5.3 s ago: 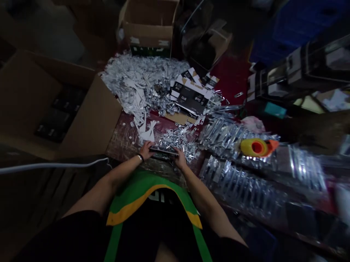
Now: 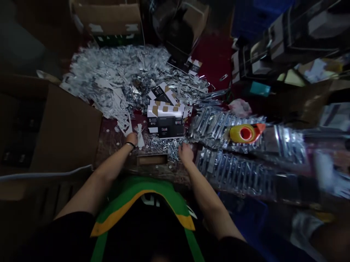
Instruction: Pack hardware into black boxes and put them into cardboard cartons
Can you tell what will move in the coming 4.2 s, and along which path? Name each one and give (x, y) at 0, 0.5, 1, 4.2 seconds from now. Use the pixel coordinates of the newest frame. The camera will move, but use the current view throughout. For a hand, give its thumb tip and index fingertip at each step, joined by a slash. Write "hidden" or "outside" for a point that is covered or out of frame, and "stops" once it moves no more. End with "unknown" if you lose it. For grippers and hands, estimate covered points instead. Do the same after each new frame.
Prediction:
white plastic strip: hidden (142, 133) (129, 132) hidden
right hand: (178, 148)/(179, 147) (187, 127)/(185, 126) (186, 112)/(188, 113) (157, 162)/(156, 160)

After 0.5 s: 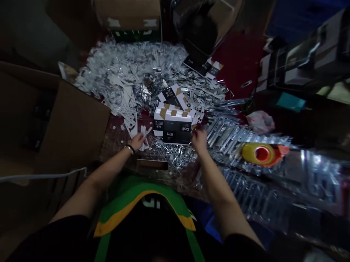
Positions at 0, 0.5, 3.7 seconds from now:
white plastic strip: (145, 135) (132, 133) hidden
left hand: (148, 137)/(145, 139) (138, 137)/(136, 140) unknown
right hand: (193, 136)/(192, 134) (196, 118)/(197, 121) (156, 168)/(156, 166)

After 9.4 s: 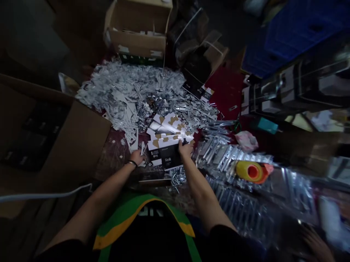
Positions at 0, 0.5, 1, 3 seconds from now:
white plastic strip: (143, 149) (140, 151) (130, 168) hidden
left hand: (142, 156)/(142, 156) (145, 153)/(143, 154) (143, 173)/(141, 168) (144, 185)/(146, 176)
right hand: (183, 142)/(192, 145) (191, 130)/(195, 129) (189, 174)/(187, 166) (181, 196)/(180, 190)

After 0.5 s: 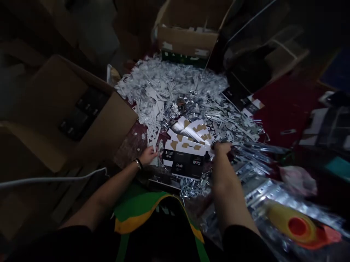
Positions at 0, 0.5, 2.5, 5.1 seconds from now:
black product box: (165, 187) (165, 187) (165, 180) (164, 176)
white plastic strip: (156, 149) (143, 164) hidden hidden
left hand: (160, 152)/(158, 153) (153, 173)/(153, 168) (152, 182)/(156, 174) (151, 174)/(156, 165)
right hand: (218, 141)/(223, 140) (202, 188)/(201, 179) (187, 209)/(188, 202) (173, 186)/(174, 175)

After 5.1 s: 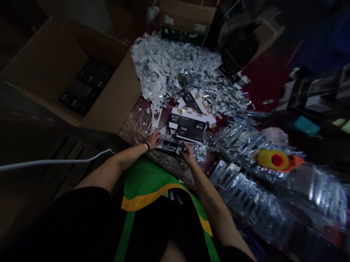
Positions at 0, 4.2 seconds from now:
left hand: (159, 144)/(163, 136) (166, 125)/(164, 123)
right hand: (180, 152)/(180, 144) (212, 124)/(212, 122)

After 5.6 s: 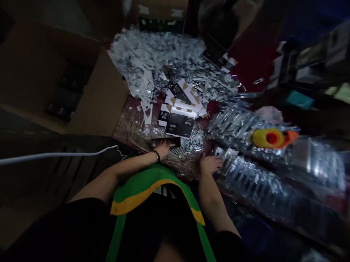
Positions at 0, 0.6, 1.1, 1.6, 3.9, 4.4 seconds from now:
black product box: (166, 143) (164, 142) (154, 145) (155, 139) hidden hidden
black product box: (180, 123) (180, 123) (180, 123) (180, 123) (180, 123) (173, 123)
hardware in clear plastic bag: (218, 160) (181, 147) (150, 135) hidden hidden hidden
left hand: (168, 152)/(171, 146) (154, 148)/(157, 139) (142, 140)/(146, 134) (141, 148)/(143, 149) unknown

